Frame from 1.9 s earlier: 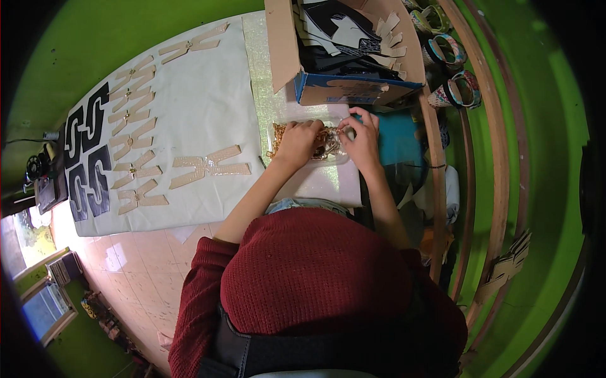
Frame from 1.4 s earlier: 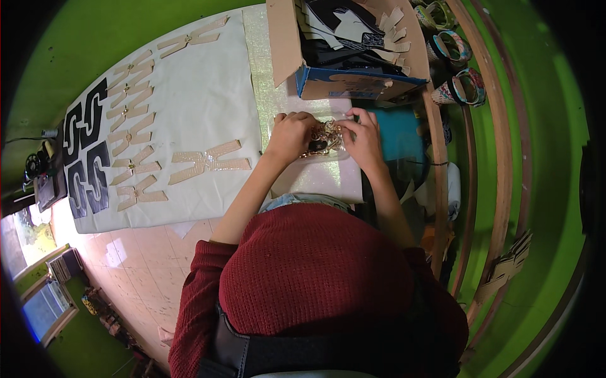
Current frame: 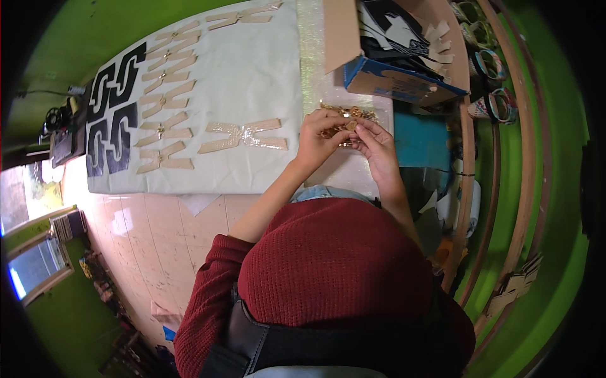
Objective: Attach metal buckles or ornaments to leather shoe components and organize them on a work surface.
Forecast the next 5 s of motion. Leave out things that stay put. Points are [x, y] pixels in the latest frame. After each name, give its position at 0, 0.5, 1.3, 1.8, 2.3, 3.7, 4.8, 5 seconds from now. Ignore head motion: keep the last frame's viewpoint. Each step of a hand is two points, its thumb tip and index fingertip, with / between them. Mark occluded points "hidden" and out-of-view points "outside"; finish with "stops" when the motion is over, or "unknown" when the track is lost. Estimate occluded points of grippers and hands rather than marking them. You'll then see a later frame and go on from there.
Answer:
small gold ornament: [350, 127] [298, 136] [258, 145] [251, 143] [256, 139] hidden hidden hidden
left hand: [349, 134]/[348, 120] [296, 142]/[295, 134] [258, 153]/[260, 143] [248, 146]/[253, 145] [239, 150]/[235, 136] [318, 148]/[316, 133] [337, 100]/[332, 97] [338, 102]/[334, 98]
right hand: [360, 127]/[354, 120] [304, 141]/[300, 132] [261, 146]/[255, 133] [255, 143]/[253, 129] [257, 141]/[258, 130] [349, 137]/[348, 129] [349, 132]/[344, 133] [349, 136]/[344, 132]

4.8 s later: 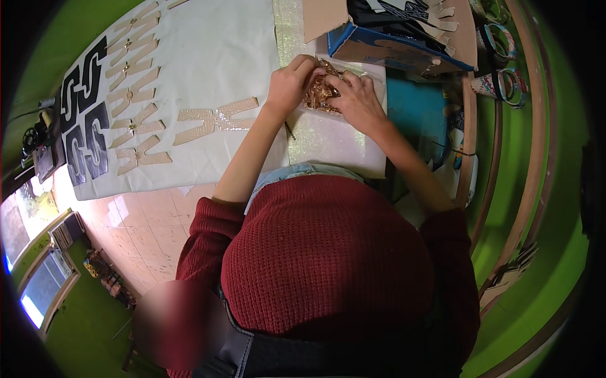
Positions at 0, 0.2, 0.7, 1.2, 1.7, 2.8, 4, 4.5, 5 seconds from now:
left hand: [322, 69]/[316, 66] [324, 71]/[318, 67] [321, 71]/[313, 70] [303, 87]/[313, 65] [304, 100]/[306, 68] [321, 100]/[328, 91] [319, 107]/[322, 99] [324, 109]/[326, 105] [320, 115]/[327, 105]
right hand: [338, 103]/[332, 105] [338, 107]/[332, 104] [359, 105]/[359, 102] [360, 94]/[358, 89] [318, 101]/[318, 71] [356, 97]/[382, 69] [359, 107]/[374, 76] [359, 111]/[369, 77] [367, 112]/[378, 77]

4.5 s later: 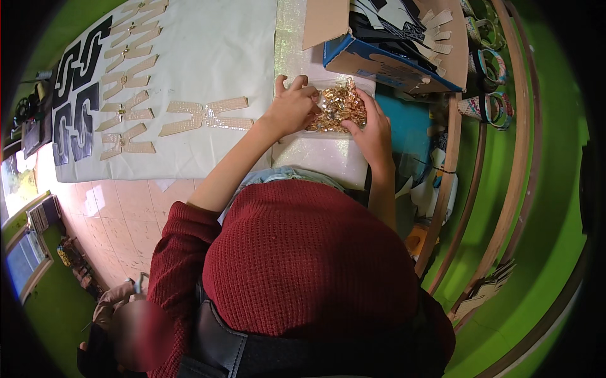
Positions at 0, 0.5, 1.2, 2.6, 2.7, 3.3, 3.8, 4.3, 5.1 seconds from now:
small gold buckle: hidden hidden hidden hidden hidden [308, 112] [274, 119] [218, 120] [194, 111]
left hand: [312, 117]/[314, 113] [307, 122]/[315, 113] [307, 94]/[305, 86] [317, 107]/[315, 103] [316, 105]/[314, 102] [303, 116]/[301, 109] [268, 124]/[273, 114] [212, 123]/[219, 114] [188, 116]/[195, 106]
right hand: [345, 122]/[359, 90] [353, 124]/[369, 90] [339, 119]/[335, 108] [355, 121]/[353, 111] [354, 121]/[352, 111] [317, 132]/[316, 116] [276, 128]/[277, 116] [218, 129]/[222, 112] [196, 121]/[196, 110]

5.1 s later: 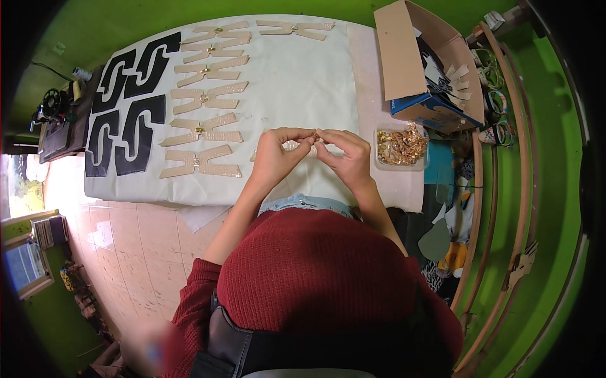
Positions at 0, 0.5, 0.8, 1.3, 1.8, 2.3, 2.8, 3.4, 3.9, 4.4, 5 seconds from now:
small gold buckle: [315, 136] [317, 136] [316, 138] [316, 140] [314, 148] [312, 151] [299, 159] stops
left hand: [308, 140]/[312, 133] [313, 143]/[314, 135] [309, 146]/[312, 138] [307, 145]/[312, 137] [308, 147]/[309, 133] [289, 156]/[294, 137] [288, 164]/[292, 151] [292, 163]/[293, 150] stops
right hand: [318, 145]/[319, 135] [323, 142]/[324, 130] [320, 141]/[317, 136] [319, 142]/[318, 138] [316, 148]/[312, 136] [314, 153]/[313, 147] [305, 158]/[305, 156] stops

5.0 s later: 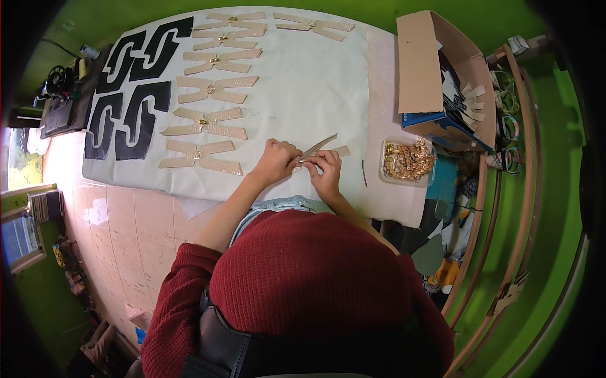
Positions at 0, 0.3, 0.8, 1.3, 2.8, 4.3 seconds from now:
beige H-shaped leather sandal upper: [298, 160] [299, 160] [298, 160] [301, 159] [314, 136] [326, 121]
left hand: [297, 165]/[299, 156] [297, 165]/[299, 156] [297, 165]/[299, 157] [300, 164]/[302, 156] [299, 138]/[299, 139] [318, 127]/[320, 123]
right hand: [306, 165]/[308, 160] [306, 166]/[307, 161] [305, 165]/[307, 162] [309, 154]/[309, 147] [315, 144]/[315, 126] [328, 127]/[329, 122]

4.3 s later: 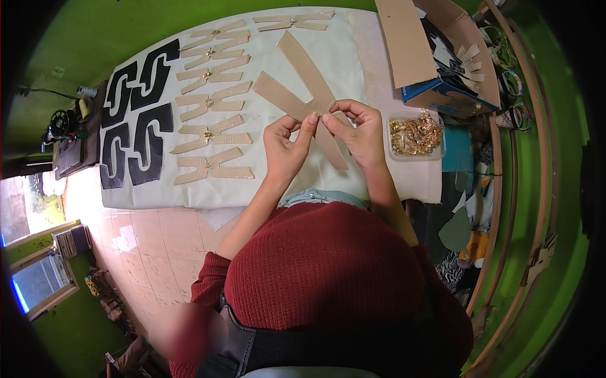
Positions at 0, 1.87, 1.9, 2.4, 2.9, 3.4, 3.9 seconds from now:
beige H-shaped leather sandal upper: [317, 110] [304, 103] [303, 102] [305, 90] [299, 55] [297, 51] [296, 48]
small gold buckle: hidden hidden hidden [309, 90] [300, 54] [297, 50] [296, 48]
left hand: [313, 117]/[316, 113] [293, 104]/[305, 113] [293, 104]/[305, 112] [285, 90]/[273, 85] [275, 58]/[276, 57] [274, 59]/[262, 57] [296, 67]/[276, 50]
right hand: [323, 116]/[324, 111] [321, 135]/[310, 107] [319, 136]/[309, 107] [321, 88]/[311, 89] [324, 59]/[322, 53] [319, 53]/[325, 46] [321, 57]/[333, 42]

